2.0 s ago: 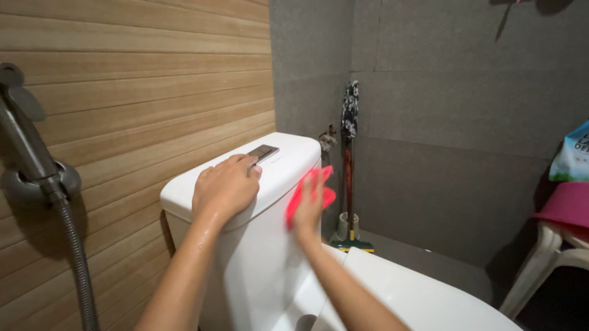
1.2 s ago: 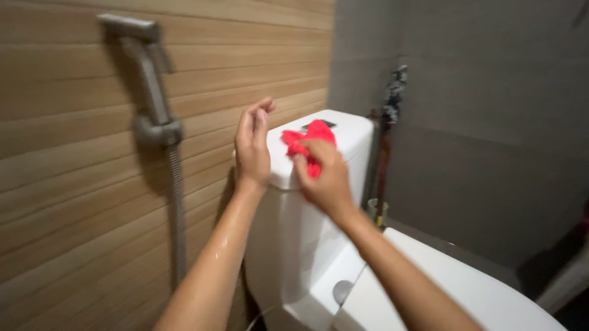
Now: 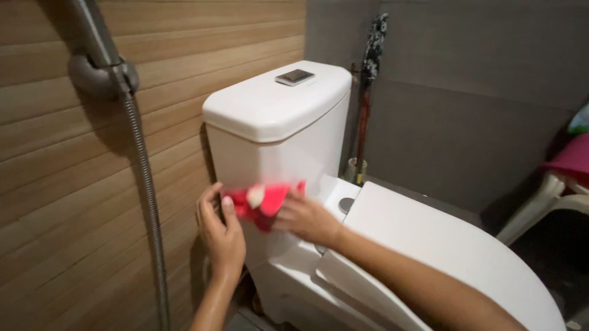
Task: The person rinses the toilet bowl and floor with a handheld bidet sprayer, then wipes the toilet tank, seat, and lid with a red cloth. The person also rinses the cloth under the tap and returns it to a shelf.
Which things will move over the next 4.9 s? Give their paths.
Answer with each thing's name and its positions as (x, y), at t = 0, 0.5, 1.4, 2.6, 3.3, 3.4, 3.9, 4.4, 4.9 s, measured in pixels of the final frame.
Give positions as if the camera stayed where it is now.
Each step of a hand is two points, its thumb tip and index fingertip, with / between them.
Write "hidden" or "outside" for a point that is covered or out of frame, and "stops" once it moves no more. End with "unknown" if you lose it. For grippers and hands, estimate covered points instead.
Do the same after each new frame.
red cloth: (263, 202) (318, 185) (334, 194) (254, 168) (317, 190) (346, 148) (344, 166) (299, 246) (372, 260)
left hand: (226, 198)/(218, 185) (269, 157)/(263, 130) (277, 147)/(276, 124) (211, 202)/(201, 185) (263, 228)/(239, 209) (269, 219)/(246, 202) (284, 212)/(242, 190) (288, 212)/(236, 196) (344, 227)/(339, 211)
right hand: (292, 224)/(265, 218) (307, 182)/(325, 160) (349, 177)/(341, 187) (257, 201)/(253, 187) (329, 212)/(313, 206) (336, 171)/(334, 158) (352, 153)/(345, 153) (313, 232)/(300, 235) (345, 287)/(353, 260)

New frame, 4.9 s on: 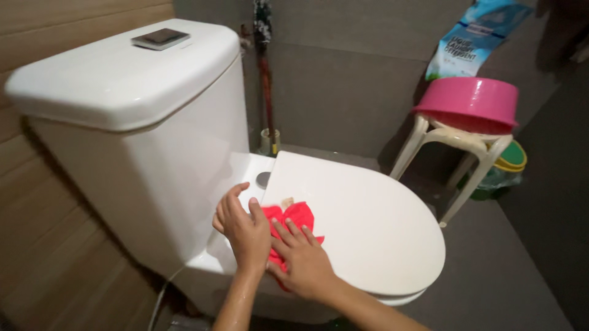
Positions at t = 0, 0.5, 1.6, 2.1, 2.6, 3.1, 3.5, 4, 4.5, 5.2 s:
red cloth: (290, 225) (287, 188) (364, 224) (280, 225) (348, 230) (408, 216) (291, 189) (309, 198) (411, 245) (420, 253)
white toilet lid: (354, 221) (354, 221) (354, 221) (354, 221) (354, 221) (354, 221) (354, 221) (354, 221) (354, 221) (343, 240)
left hand: (255, 202)/(246, 187) (263, 216)/(262, 200) (270, 202)/(259, 198) (241, 195)/(241, 185) (269, 198)/(270, 197) (264, 207)/(261, 205) (259, 204)/(255, 199) (258, 203)/(253, 200) (350, 252)/(352, 247) (400, 309)/(409, 289)
right hand: (270, 260)/(272, 231) (278, 209)/(274, 196) (352, 233)/(349, 222) (260, 243)/(267, 219) (329, 238)/(329, 227) (389, 210)/(399, 198) (277, 196)/(278, 183) (296, 202)/(295, 203) (392, 248)/(398, 242) (426, 238)/(425, 233)

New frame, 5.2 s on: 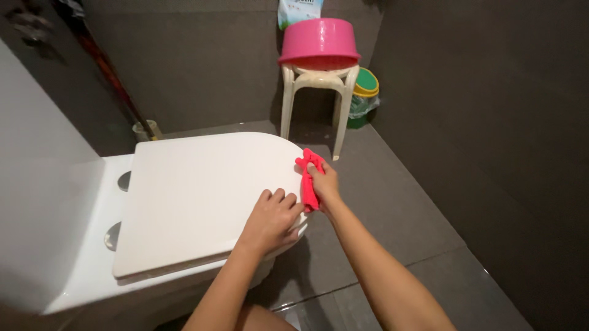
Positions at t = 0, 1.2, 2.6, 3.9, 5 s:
red cloth: (310, 179) outside (57, 104) (102, 184) (54, 215)
white toilet lid: (212, 198) (20, 164) outside outside outside
left hand: (295, 232)/(296, 213) outside outside outside outside
right hand: (310, 165)/(310, 161) outside (55, 86)/(48, 63) (101, 169)/(99, 146) (59, 234)/(59, 200)

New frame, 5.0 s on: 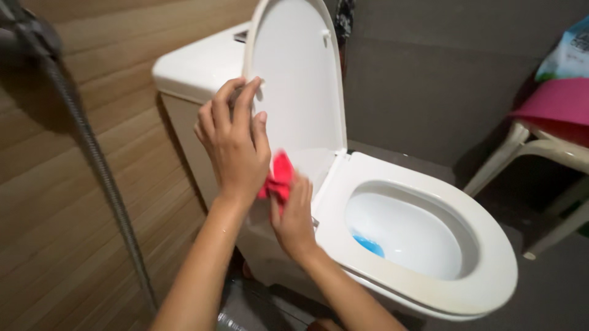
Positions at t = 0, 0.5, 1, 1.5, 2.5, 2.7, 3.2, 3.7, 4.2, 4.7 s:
red cloth: (278, 178) (281, 114) (277, 80) (297, 182) (361, 179) (411, 197) (417, 203) (333, 234) (455, 282) (519, 275)
white toilet lid: (294, 101) (288, 109) (292, 119) (285, 110) (267, 109) stops
left hand: (260, 117)/(256, 83) (249, 124)/(241, 91) (249, 127)/(237, 92) (254, 132)/(242, 99) (326, 204)/(329, 185) (328, 204)/(330, 188) (326, 195)/(323, 186) (318, 206)/(324, 196) (363, 224)/(365, 224) (357, 217)/(358, 218)
right hand: (273, 193)/(286, 170) (286, 106)/(297, 89) (281, 62)/(291, 49) (303, 165)/(305, 158) (352, 179)/(359, 165) (411, 193)/(412, 179) (413, 196)/(412, 197) (315, 252)/(312, 235) (443, 288)/(448, 281) (523, 264)/(532, 253)

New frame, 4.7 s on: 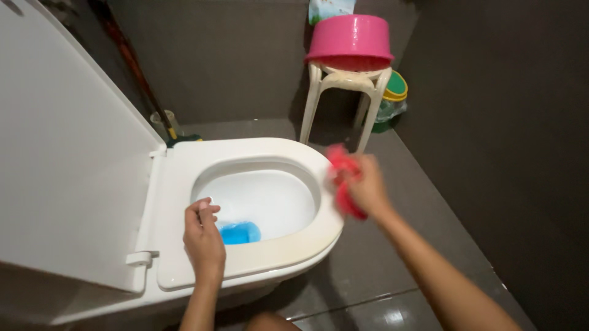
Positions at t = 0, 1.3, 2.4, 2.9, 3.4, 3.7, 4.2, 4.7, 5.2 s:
red cloth: (345, 179) (176, 226) (336, 200) (310, 66) outside outside outside outside outside
white toilet seat ring: (253, 207) (253, 207) (254, 203) (229, 122) (40, 139) outside (15, 154) (7, 141) (25, 139)
left hand: (202, 203)/(208, 200) (143, 207)/(154, 215) (328, 246)/(311, 217) (289, 165)/(263, 124) outside outside outside outside outside
right hand: (344, 170)/(348, 159) (173, 221)/(178, 209) (349, 185)/(347, 185) (341, 39)/(331, 30) outside outside outside outside outside

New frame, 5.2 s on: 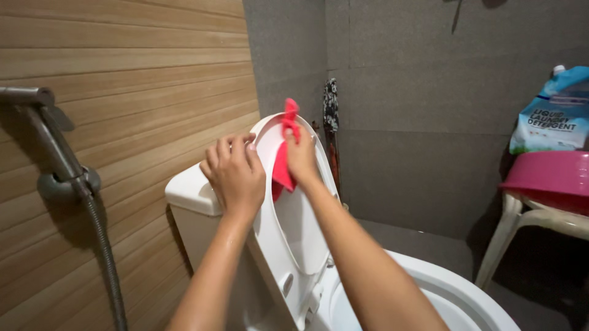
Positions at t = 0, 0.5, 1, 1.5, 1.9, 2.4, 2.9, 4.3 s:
red cloth: (285, 152) (317, 170) (329, 255) (317, 291) (331, 329) outside outside (468, 309)
left hand: (252, 148)/(251, 138) (250, 151)/(253, 141) (249, 149)/(252, 142) (249, 145)/(251, 139) (318, 262)/(324, 247) outside/(408, 327) outside/(432, 330) (371, 292)/(374, 275)
right hand: (288, 131)/(288, 125) (317, 157)/(316, 152) (336, 253)/(333, 238) (334, 281)/(335, 277) outside/(328, 321) outside outside (467, 294)/(466, 290)

